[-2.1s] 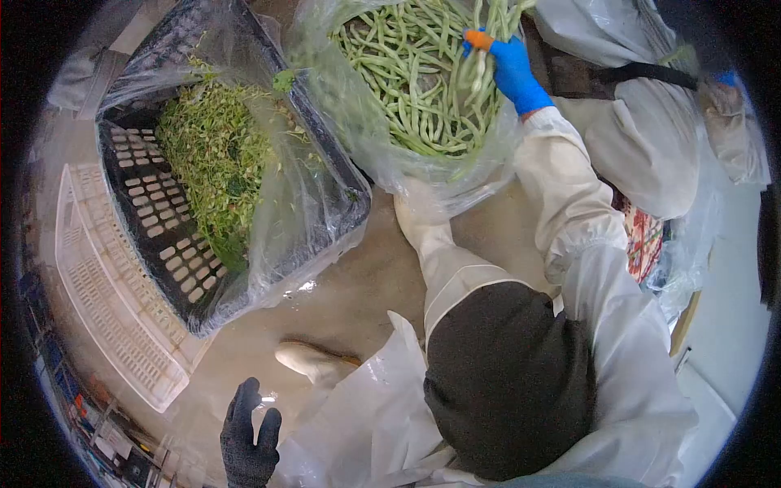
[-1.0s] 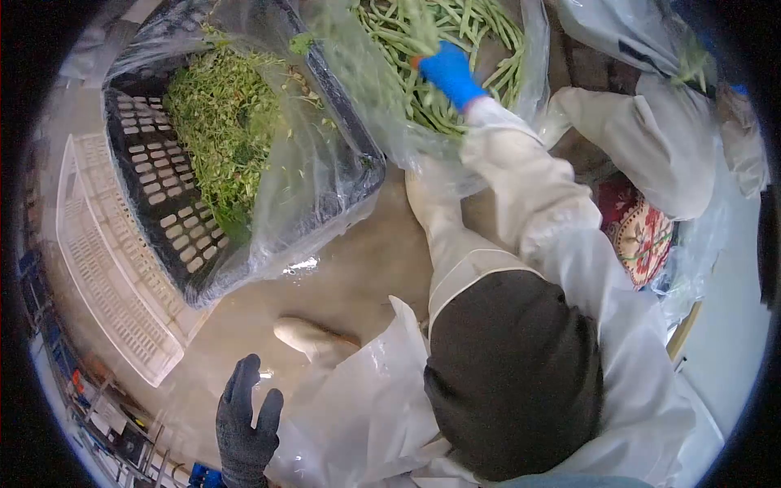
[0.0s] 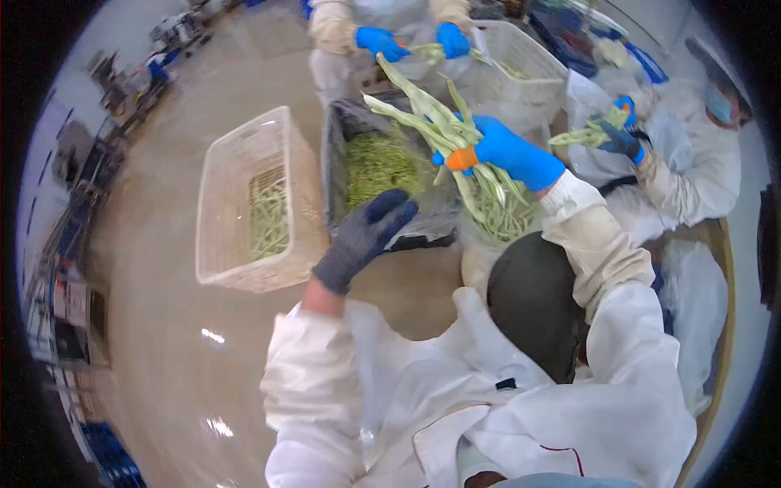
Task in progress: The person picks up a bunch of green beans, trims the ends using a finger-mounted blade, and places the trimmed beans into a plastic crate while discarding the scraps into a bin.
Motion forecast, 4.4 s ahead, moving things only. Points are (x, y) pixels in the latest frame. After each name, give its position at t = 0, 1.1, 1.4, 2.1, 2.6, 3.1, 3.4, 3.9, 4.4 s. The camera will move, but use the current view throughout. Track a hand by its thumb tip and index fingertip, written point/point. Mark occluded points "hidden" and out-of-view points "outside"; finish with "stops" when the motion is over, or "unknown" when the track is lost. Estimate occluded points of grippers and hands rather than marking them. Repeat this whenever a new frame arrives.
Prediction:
bunch of green beans: (449, 137) (301, 217) (257, 233) (252, 218) (271, 214) (300, 220) (304, 223) (222, 232) (217, 240)
single green bean: hidden (446, 263) (446, 263) (305, 230) (290, 193) (321, 219) (325, 227) (250, 229) (243, 234)
left hand: (409, 215)/(402, 200) (304, 190)/(310, 182) (246, 209)/(253, 202) (277, 208)/(277, 216) (299, 212)/(292, 208) (324, 237)/(313, 226) (332, 242)/(324, 227) (239, 214)/(233, 213) (230, 217)/(221, 220)
right hand: (454, 158)/(435, 136) (375, 225)/(361, 211) (430, 295)/(436, 292) (341, 235)/(335, 228) (350, 291)/(327, 283) (365, 191)/(355, 185) (360, 188)/(354, 183) (384, 218)/(383, 213) (376, 176)/(370, 162)

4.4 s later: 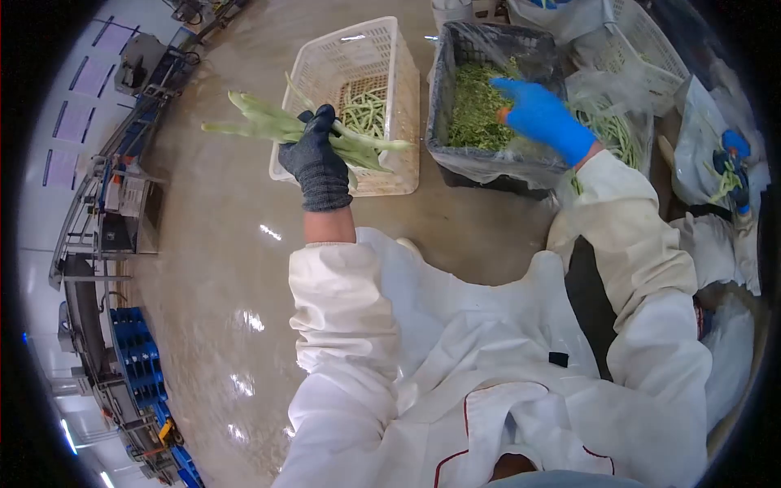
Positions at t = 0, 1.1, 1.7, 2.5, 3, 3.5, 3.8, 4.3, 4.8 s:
bunch of green beans: (305, 134) (382, 142) (421, 132) (272, 156) (375, 121) (425, 133) (410, 122) (399, 124) (360, 122)
single green bean: (342, 131) (479, 110) (472, 170) (322, 117) hidden hidden hidden hidden hidden
left hand: (327, 111)/(314, 113) (413, 148)/(409, 141) (462, 151)/(452, 123) (279, 131)/(278, 133) (400, 119)/(405, 101) (451, 140)/(449, 134) (438, 140)/(431, 127) (433, 117)/(422, 105) (361, 100)/(368, 87)
right hand: (503, 105)/(499, 89) (519, 64)/(514, 56) (469, 116)/(452, 129) (629, 52)/(608, 45) (521, 67)/(506, 41) (487, 92)/(468, 84) (492, 110)/(474, 97) (470, 102)/(459, 101) (476, 123)/(451, 107)

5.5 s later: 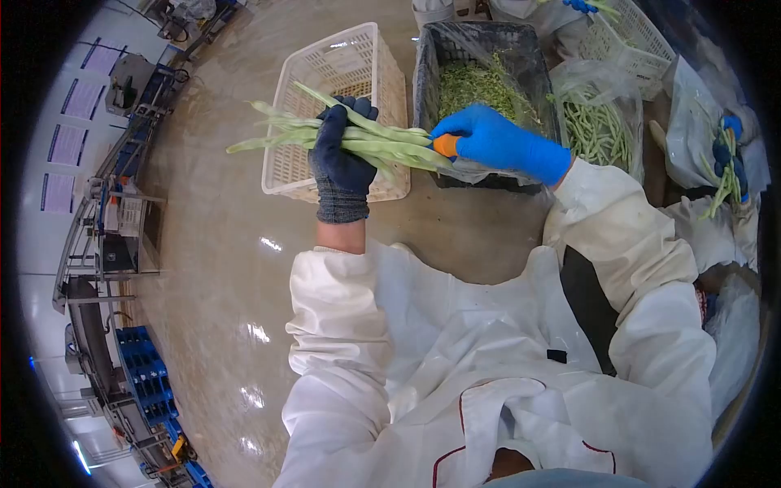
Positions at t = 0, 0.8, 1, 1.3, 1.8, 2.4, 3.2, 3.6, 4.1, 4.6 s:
bunch of green beans: (342, 139) (381, 133) (396, 138) (399, 143) (381, 152) (332, 147) (365, 127) (399, 144) (403, 141) (316, 141)
single green bean: hidden hidden hidden hidden hidden hidden hidden (422, 140) (429, 136) (339, 132)
left hand: (335, 112)/(342, 101) (412, 142)/(409, 130) (422, 149)/(423, 140) (427, 155)/(426, 143) (410, 156)/(415, 145) (331, 123)/(335, 121) (396, 125)/(396, 114) (424, 157)/(425, 149) (434, 154)/(429, 139) (313, 115)/(312, 103)
right hand: (446, 150)/(434, 143) (462, 155)/(450, 152) (463, 148)/(453, 144) (469, 90)/(460, 81) (538, 57)/(536, 45) (492, 98)/(489, 92) (439, 155)/(423, 147) (463, 117)/(437, 105) (452, 103)/(434, 101) (484, 132)/(469, 123)

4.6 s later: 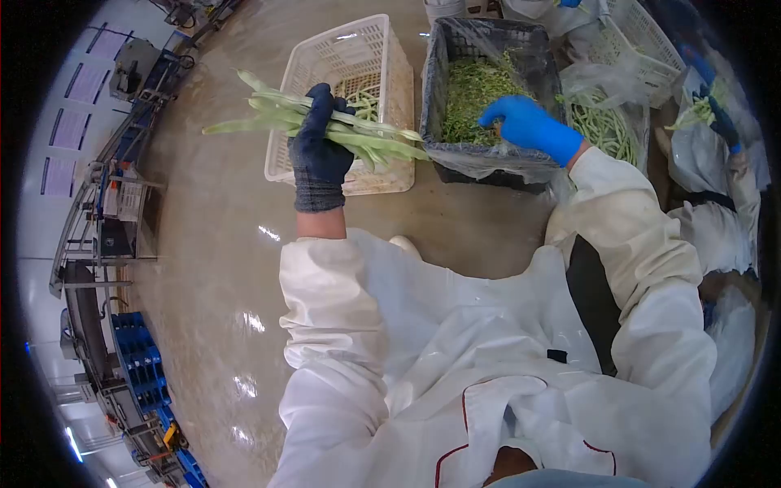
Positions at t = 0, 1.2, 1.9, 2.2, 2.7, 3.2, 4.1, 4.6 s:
bunch of green beans: (323, 127) (402, 135) (416, 137) (371, 133) (402, 139) (406, 129) (360, 122) (362, 121)
single green bean: (348, 120) (423, 136) (463, 114) (505, 88) hidden hidden hidden hidden
single green bean: hidden hidden hidden hidden (425, 104) (440, 114) (376, 99) (381, 108)
left hand: (321, 100)/(321, 89) (435, 142)/(428, 134) (446, 153)/(441, 140) (405, 142)/(410, 130) (432, 151)/(438, 134) (437, 132)/(431, 125) (362, 90)/(364, 78) (377, 98)/(368, 85)
right hand: (494, 127)/(478, 118) (523, 40)/(509, 25) (498, 56)/(481, 61) (537, 43)/(522, 42) (470, 75)/(446, 46) (480, 77)/(470, 65) (465, 134)/(442, 138) (461, 157)/(452, 155)

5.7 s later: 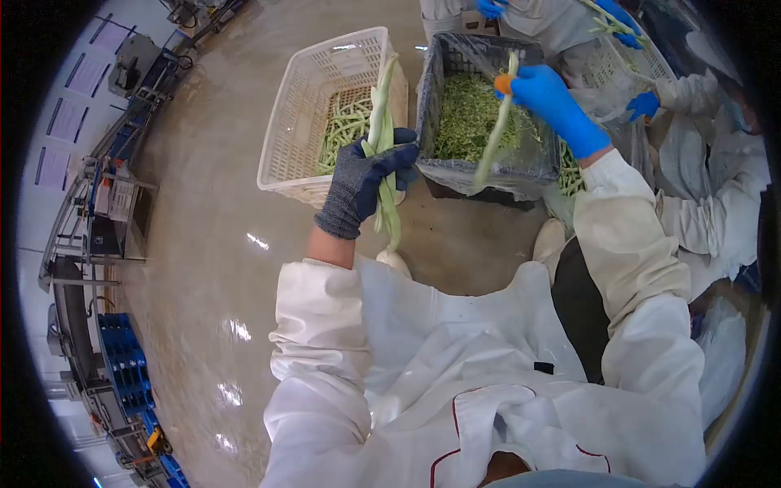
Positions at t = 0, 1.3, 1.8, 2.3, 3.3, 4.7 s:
bunch of green beans: (382, 149) (396, 142) (333, 142) (350, 142) (365, 155) (358, 148)
left hand: (412, 154)/(412, 141) (413, 122)/(415, 108) (329, 111)/(336, 96) (362, 114)/(367, 105) (376, 131)/(383, 125) (355, 117)/(363, 112)
right hand: (498, 85)/(496, 88) (457, 129)/(449, 130) (480, 124)/(464, 108) (447, 165)/(436, 160) (501, 90)/(486, 59) (499, 173)/(487, 172)

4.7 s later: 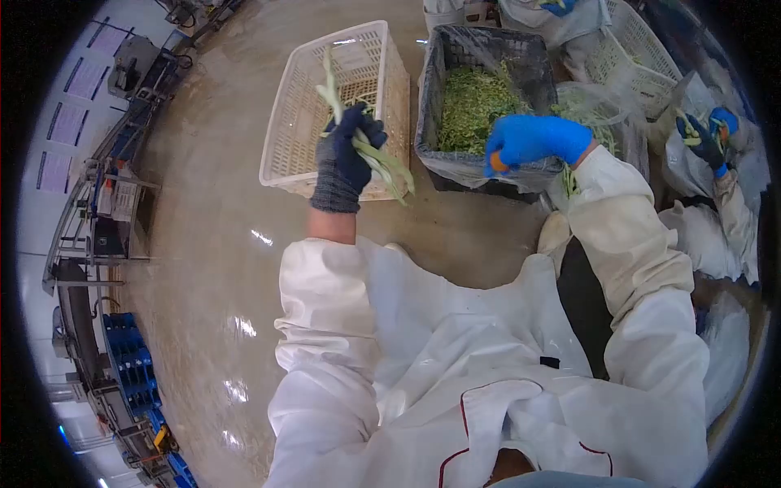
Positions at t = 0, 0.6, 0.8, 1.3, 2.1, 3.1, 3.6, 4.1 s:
bunch of green beans: (360, 142) (413, 154) (401, 167) (390, 150) (417, 133) (349, 139) (382, 152) (310, 130)
single green bean: (336, 104) (442, 89) (465, 50) (414, 149) (436, 128) (377, 123) (420, 163) (340, 125)
left hand: (355, 111)/(364, 106) (437, 146)/(437, 139) (414, 126)/(419, 124) (413, 123)/(411, 114) (444, 144)/(439, 134) (352, 105)/(351, 92) (414, 141)/(414, 133) (322, 107)/(310, 105)
right hand: (502, 165)/(490, 164) (494, 42)/(481, 49) (538, 36)/(518, 29) (482, 196)/(440, 191) (477, 114)/(462, 109) (464, 160)/(451, 152) (473, 133)/(457, 125) (525, 83)/(516, 63)

